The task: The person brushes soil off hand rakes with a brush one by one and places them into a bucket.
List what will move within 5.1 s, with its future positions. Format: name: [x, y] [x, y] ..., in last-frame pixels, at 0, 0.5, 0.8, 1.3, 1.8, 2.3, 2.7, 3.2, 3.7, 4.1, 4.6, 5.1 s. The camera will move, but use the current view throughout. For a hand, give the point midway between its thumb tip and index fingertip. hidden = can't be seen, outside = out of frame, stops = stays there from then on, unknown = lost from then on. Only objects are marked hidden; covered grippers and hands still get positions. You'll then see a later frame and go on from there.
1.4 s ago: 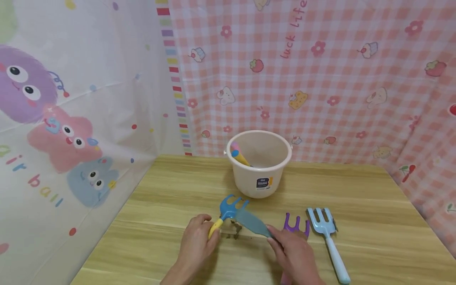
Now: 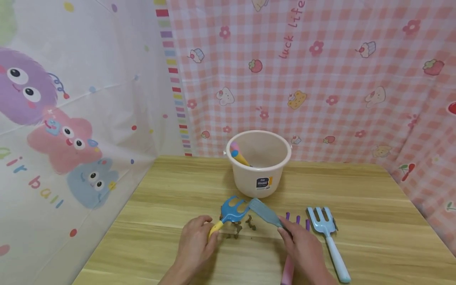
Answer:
grey-blue brush: [271, 217] [257, 225] [258, 223] [262, 219] [257, 219] [259, 219] [252, 221] [257, 221] [254, 219] [256, 221] [263, 221] [252, 228]
right hand: [274, 219] [262, 223] [262, 223] [265, 220] [261, 221] [263, 221] [257, 222] [261, 222] [259, 220] [260, 222] [266, 223] [257, 228]

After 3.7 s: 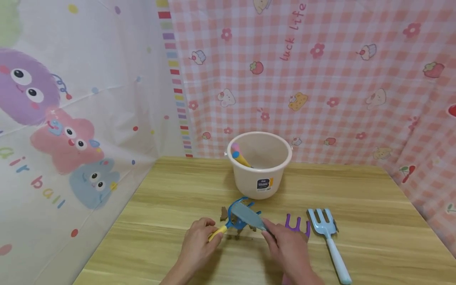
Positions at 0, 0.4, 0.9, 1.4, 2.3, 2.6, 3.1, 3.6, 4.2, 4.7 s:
blue hand rake with yellow handle: [229, 225] [229, 225] [227, 223] [227, 222] [232, 227] [230, 226] [227, 220] [223, 220] [214, 182] [240, 148]
grey-blue brush: [255, 220] [257, 222] [264, 222] [253, 229] [262, 216] [264, 216] [253, 228] [266, 221] [277, 222] [276, 222]
left hand: [221, 228] [221, 227] [218, 227] [218, 226] [224, 230] [222, 229] [220, 225] [216, 225] [206, 190] [228, 153]
right hand: [260, 221] [261, 223] [267, 224] [258, 229] [264, 217] [267, 217] [257, 228] [269, 222] [280, 224] [280, 226]

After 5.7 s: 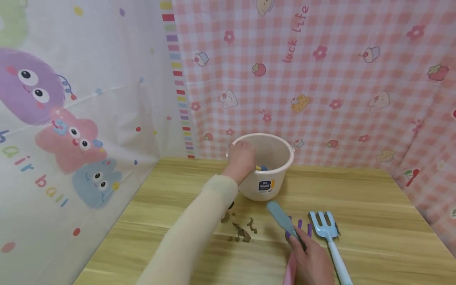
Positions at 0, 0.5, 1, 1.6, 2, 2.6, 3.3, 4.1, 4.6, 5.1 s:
grey-blue brush: [286, 223] [295, 218] [304, 214] [303, 214] [303, 214] [300, 217] [277, 222] [257, 227] [260, 225] [266, 221]
purple hand rake with pink handle: [289, 238] [289, 238] [289, 238] [294, 246] [285, 241] [269, 230] [230, 209] [235, 218] [235, 218] [234, 222]
left hand: [249, 159] [243, 163] [249, 201] [289, 260] [275, 249] [257, 236] [221, 223] [228, 228] [228, 229] [228, 231]
right hand: [290, 226] [298, 221] [306, 218] [305, 218] [304, 219] [301, 220] [280, 226] [261, 228] [264, 227] [268, 225]

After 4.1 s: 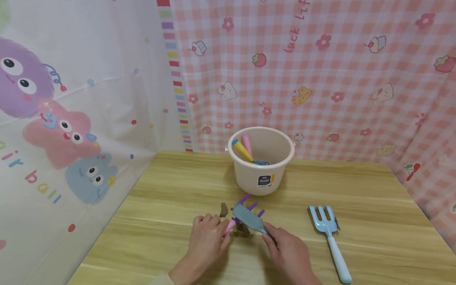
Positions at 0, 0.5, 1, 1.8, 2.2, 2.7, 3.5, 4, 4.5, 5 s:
grey-blue brush: [256, 223] [259, 221] [265, 217] [264, 221] [264, 223] [265, 222] [264, 220] [266, 219] [262, 224] [267, 219]
right hand: [260, 224] [263, 223] [267, 221] [267, 224] [267, 226] [269, 225] [268, 223] [270, 221] [267, 223] [271, 221]

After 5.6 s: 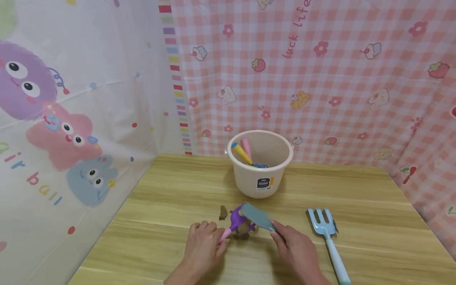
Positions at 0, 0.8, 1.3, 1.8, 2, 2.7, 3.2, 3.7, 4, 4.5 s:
grey-blue brush: [264, 221] [271, 217] [266, 223] [272, 219] [260, 224] [257, 231] [264, 226] [266, 224] [271, 221] [268, 225]

